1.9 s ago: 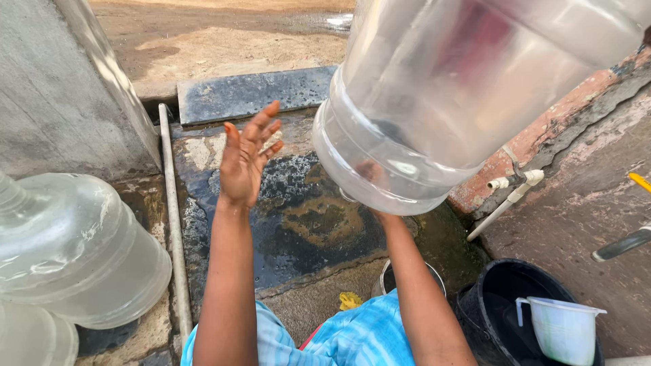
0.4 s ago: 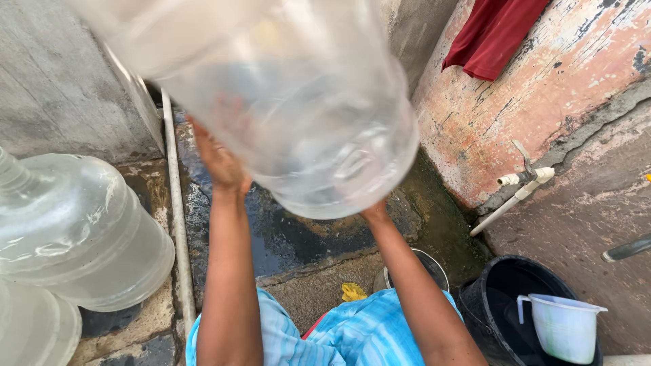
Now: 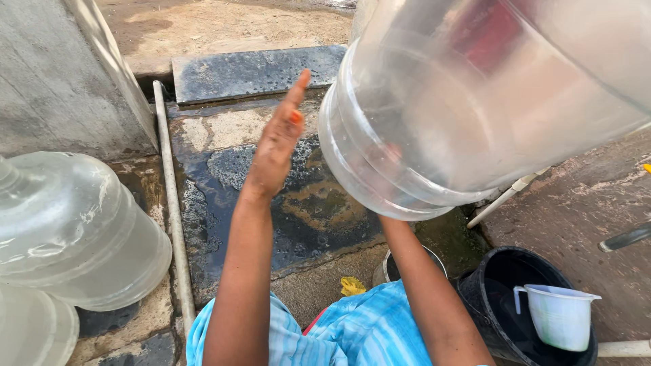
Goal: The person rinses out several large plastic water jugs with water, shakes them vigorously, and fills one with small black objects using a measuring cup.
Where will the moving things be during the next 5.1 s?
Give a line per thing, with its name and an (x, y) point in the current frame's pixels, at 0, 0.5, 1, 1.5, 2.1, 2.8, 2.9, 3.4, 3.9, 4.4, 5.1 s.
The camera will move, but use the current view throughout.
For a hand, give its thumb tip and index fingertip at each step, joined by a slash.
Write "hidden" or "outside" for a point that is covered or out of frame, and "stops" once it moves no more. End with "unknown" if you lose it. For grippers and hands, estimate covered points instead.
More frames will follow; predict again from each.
large clear plastic water jug: (463, 97) (304, 80) (443, 85) (275, 90) (403, 105) (410, 61) (397, 73) (315, 73) (442, 70) (432, 69) (364, 85)
left hand: (293, 116)/(304, 77) (213, 116)/(233, 87) (206, 101)/(250, 73) (178, 123)/(196, 86) (185, 108)/(207, 88) (243, 128)/(271, 123) (282, 138)/(308, 138) (306, 155)/(324, 155) (315, 158)/(329, 157) (256, 125)/(267, 118) (248, 112)/(274, 83)
right hand: (348, 164)/(367, 144) (331, 171)/(350, 149) (333, 167)/(351, 146) (330, 167)/(349, 146) (321, 178)/(337, 154) (323, 151)/(342, 128) (308, 161)/(325, 137) (293, 177)/(307, 154) (323, 161)/(339, 141) (345, 157)/(360, 140) (347, 169)/(374, 140)

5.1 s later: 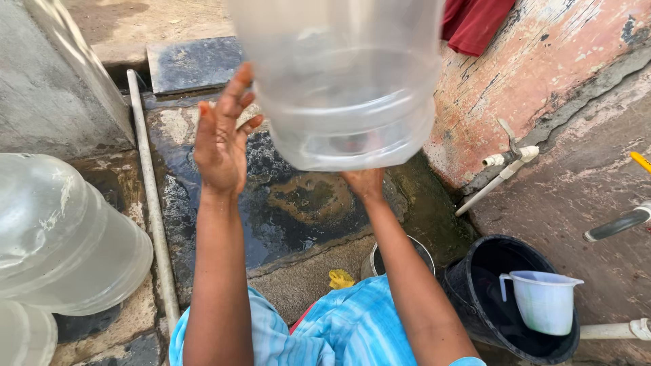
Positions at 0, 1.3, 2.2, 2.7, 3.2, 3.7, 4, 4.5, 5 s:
large clear plastic water jug: (341, 71) (432, 85) (451, 83) (214, 76) (391, 221) outside outside outside outside
left hand: (205, 109)/(236, 74) (166, 109)/(196, 74) (216, 100)/(216, 56) (167, 120)/(214, 82) (393, 192)/(471, 223) outside outside outside outside
right hand: (326, 161)/(354, 129) (294, 163)/(315, 134) (323, 150)/(350, 124) (326, 149)/(349, 108) unknown

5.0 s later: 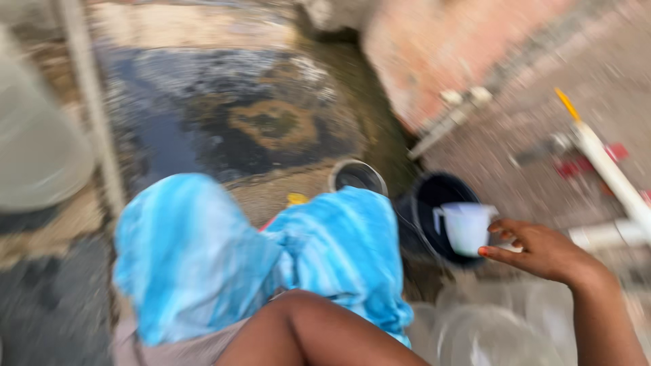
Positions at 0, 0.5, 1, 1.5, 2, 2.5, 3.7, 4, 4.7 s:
large clear plastic water jug: hidden outside outside outside (92, 107) (155, 108) (187, 82) (185, 87) (204, 91)
handful of small black stones: hidden hidden hidden hidden hidden hidden hidden (304, 174) (318, 161)
left hand: outside/(535, 365) (338, 304)/(345, 269) outside outside (88, 49)/(53, 23) (124, 43)/(95, 28) (201, 58)/(171, 17) (205, 51)/(157, 19) (224, 60)/(202, 35)
right hand: (487, 251)/(502, 227) (290, 246)/(269, 221) outside (140, 89)/(124, 85) (280, 120)/(283, 118) (295, 156)/(296, 157) (292, 172)/(290, 178) (304, 161)/(299, 166) (330, 152)/(321, 147)

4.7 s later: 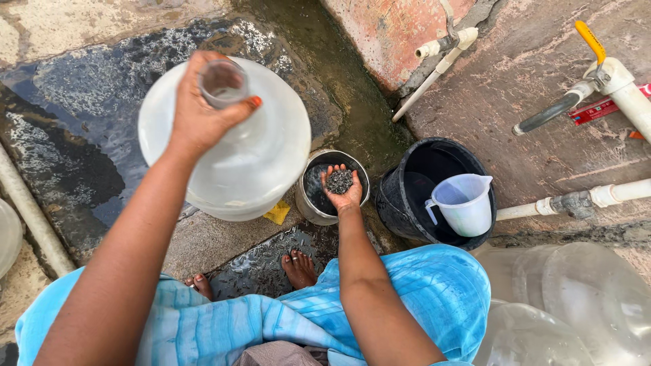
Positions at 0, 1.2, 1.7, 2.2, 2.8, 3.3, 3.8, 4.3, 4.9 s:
large clear plastic water jug: (228, 137) (238, 163) (248, 165) (248, 165) (250, 166) (249, 165) (250, 167) (249, 170) (222, 145)
handful of small black stones: (340, 181) (398, 145) (399, 136) (397, 131) (396, 131) (390, 133) (387, 129) (400, 131) hidden
left hand: (256, 101)/(229, 70) (340, 156)/(339, 111) (355, 162)/(360, 123) (356, 161)/(361, 125) (360, 165)/(362, 124) (362, 165)/(361, 125) (362, 165)/(365, 122) (360, 169)/(364, 129) (277, 142)/(276, 98)
right hand: (353, 171)/(344, 167) (415, 135)/(419, 127) (431, 125)/(418, 116) (427, 114)/(409, 107) (442, 119)/(407, 110) (456, 130)/(397, 98) (423, 105)/(396, 95) (427, 107)/(416, 102) (304, 189)/(308, 185)

